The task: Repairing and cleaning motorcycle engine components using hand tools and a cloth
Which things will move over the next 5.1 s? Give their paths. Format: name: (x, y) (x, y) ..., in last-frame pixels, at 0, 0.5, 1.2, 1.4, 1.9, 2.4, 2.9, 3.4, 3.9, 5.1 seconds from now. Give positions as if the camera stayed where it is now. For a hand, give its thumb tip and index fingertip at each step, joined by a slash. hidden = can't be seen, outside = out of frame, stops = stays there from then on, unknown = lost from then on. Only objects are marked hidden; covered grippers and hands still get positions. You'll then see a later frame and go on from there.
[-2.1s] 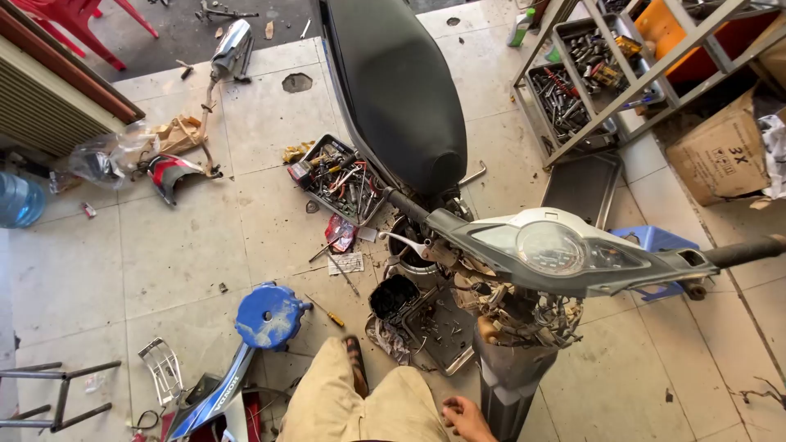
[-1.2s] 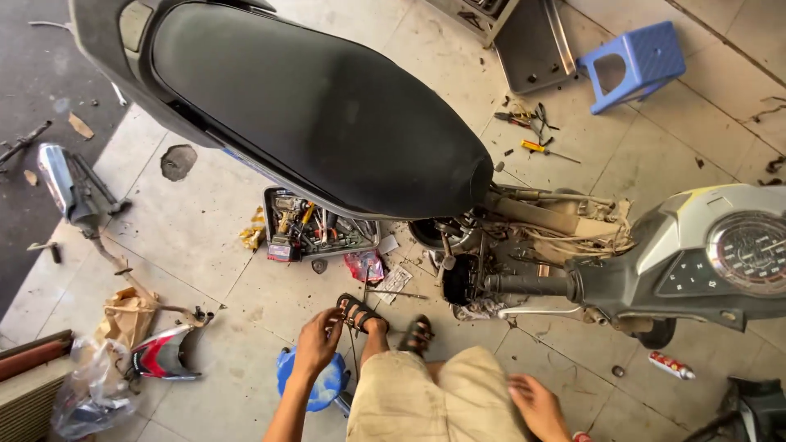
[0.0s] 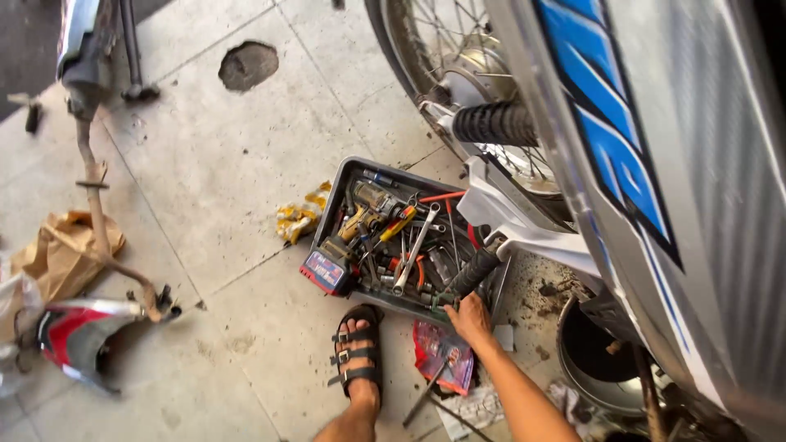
metal tray of hand tools: (411, 243) (387, 282) (382, 254) stops
round metal cover plate: hidden hidden hidden (362, 330) outside outside outside outside outside (572, 439)
green ring gasket: hidden hidden outside outside outside outside outside outside outside (570, 423)
right hand: (448, 307)/(455, 301) (453, 334)/(453, 330) outside outside outside outside outside outside outside/(582, 434) (634, 393)/(621, 373)

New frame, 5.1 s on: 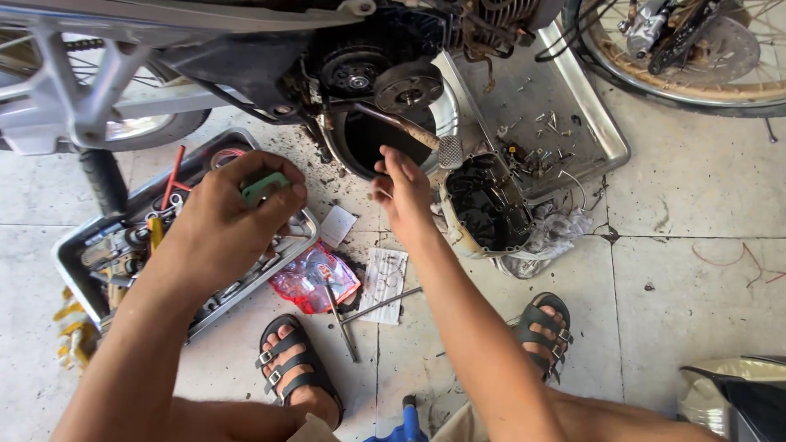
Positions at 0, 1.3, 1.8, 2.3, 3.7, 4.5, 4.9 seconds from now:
round metal cover plate: (264, 194) outside hidden hidden hidden hidden hidden
yellow and white cloth: (75, 331) (75, 331) (68, 310) (199, 246) (348, 160) (312, 162) (389, 127)
left hand: (296, 198)/(298, 186) (0, 359)/(13, 336) (82, 349)/(85, 337) (208, 292)/(235, 273) (326, 278)/(351, 245) (333, 284)/(357, 249) (332, 283)/(358, 261)
right hand: (391, 154)/(381, 152) (334, 302)/(336, 297) (338, 300)/(339, 291) (252, 251)/(246, 210) (363, 163)/(366, 155) (345, 154)/(338, 154) (395, 127)/(398, 118)

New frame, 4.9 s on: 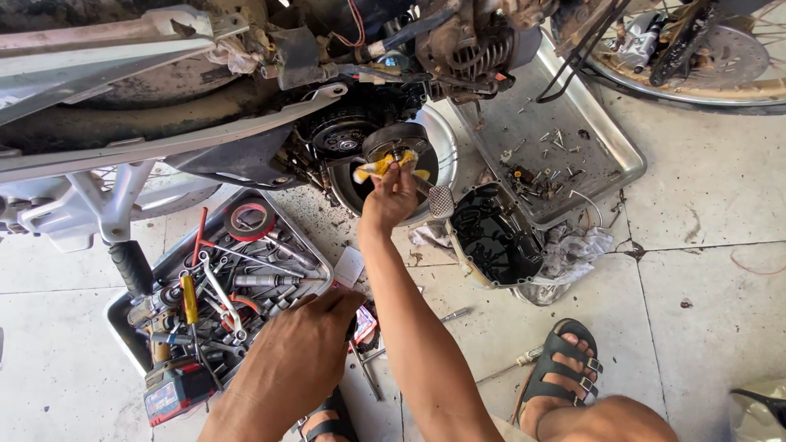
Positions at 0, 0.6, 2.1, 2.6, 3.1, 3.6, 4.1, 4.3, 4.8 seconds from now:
yellow and white cloth: (388, 167) (382, 174) (373, 194) (373, 168) (363, 186) (288, 240) (349, 201) (385, 176) (377, 173)
left hand: (334, 335)/(359, 309) (331, 339)/(357, 311) (335, 337)/(358, 315) (335, 339)/(354, 317) (337, 345)/(362, 319) (327, 349)/(352, 315) (327, 349)/(355, 311) (329, 349)/(357, 315) (321, 355)/(350, 318)
right hand: (393, 167)/(396, 157) (397, 170)/(406, 159) (383, 187)/(391, 177) (390, 157)/(397, 150) (399, 162)/(404, 150) (289, 246)/(299, 214) (370, 205)/(377, 195) (394, 181)/(402, 162) (413, 156)/(410, 158)

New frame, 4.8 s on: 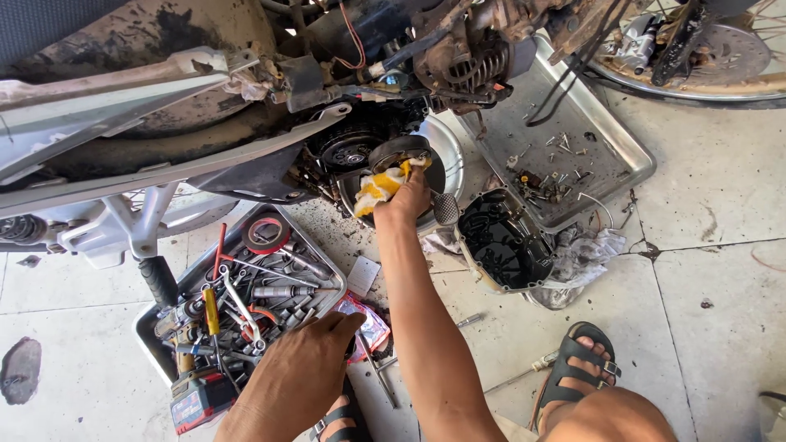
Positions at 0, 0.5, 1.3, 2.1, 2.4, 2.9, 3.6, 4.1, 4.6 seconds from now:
round metal cover plate: hidden hidden hidden hidden hidden (284, 375) (386, 212) (417, 203) (463, 216)
green ring gasket: hidden hidden hidden hidden hidden hidden (387, 204) (418, 193) (462, 195)
yellow and white cloth: (386, 185) (393, 176) (366, 196) (344, 222) (289, 346) hidden hidden hidden hidden
left hand: (333, 356)/(360, 322) (332, 357)/(358, 322) (332, 355)/(360, 322) (323, 370)/(351, 339) (319, 389)/(336, 374) (311, 387)/(293, 351) (338, 175)/(378, 206) (361, 164)/(404, 182) (432, 233)/(429, 214)
right hand: (419, 168)/(416, 170) (386, 170)/(389, 169) (406, 175)/(406, 172) (345, 208)/(350, 198) (301, 338)/(301, 337) (145, 412)/(132, 402) (420, 220)/(412, 209) (448, 214)/(429, 198) (508, 218)/(495, 195)

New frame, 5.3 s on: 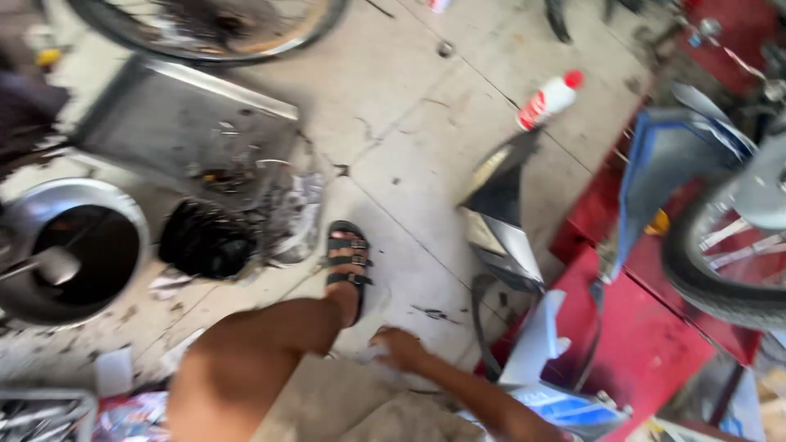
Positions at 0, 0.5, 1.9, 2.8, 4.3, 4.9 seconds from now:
round metal cover plate: hidden hidden (15, 271) (73, 223) (48, 219) (50, 218)
left hand: (234, 296)/(237, 291) (353, 275)/(347, 255) (1, 297)/outside (65, 237)/(58, 239) (40, 233)/(30, 232) (42, 232)/(36, 233)
right hand: (378, 362)/(371, 345) (369, 358)/(376, 355) (406, 187)/(404, 161) (91, 218)/(86, 209) (65, 211)/(80, 205) (59, 214)/(77, 207)

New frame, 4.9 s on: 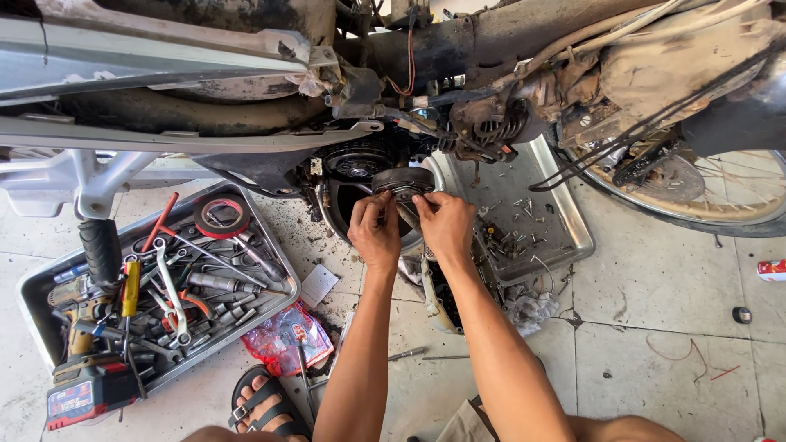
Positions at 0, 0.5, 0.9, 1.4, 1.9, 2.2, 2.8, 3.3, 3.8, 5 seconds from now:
left hand: (390, 197)/(389, 197) (390, 196)/(390, 199) (389, 199)/(388, 202) (387, 199)/(388, 198) (392, 199)/(395, 194) (401, 196)/(402, 192) (399, 194)/(400, 194) (402, 193)/(376, 204) (404, 189)/(395, 199) (413, 186)/(399, 198)
right hand: (414, 200)/(421, 201) (414, 198)/(421, 201) (415, 201)/(423, 202) (415, 199)/(423, 201) (415, 200)/(421, 200) (417, 200)/(421, 202) (416, 199)/(421, 201) (415, 197)/(421, 197) (416, 195)/(421, 196) (457, 195)/(457, 195)

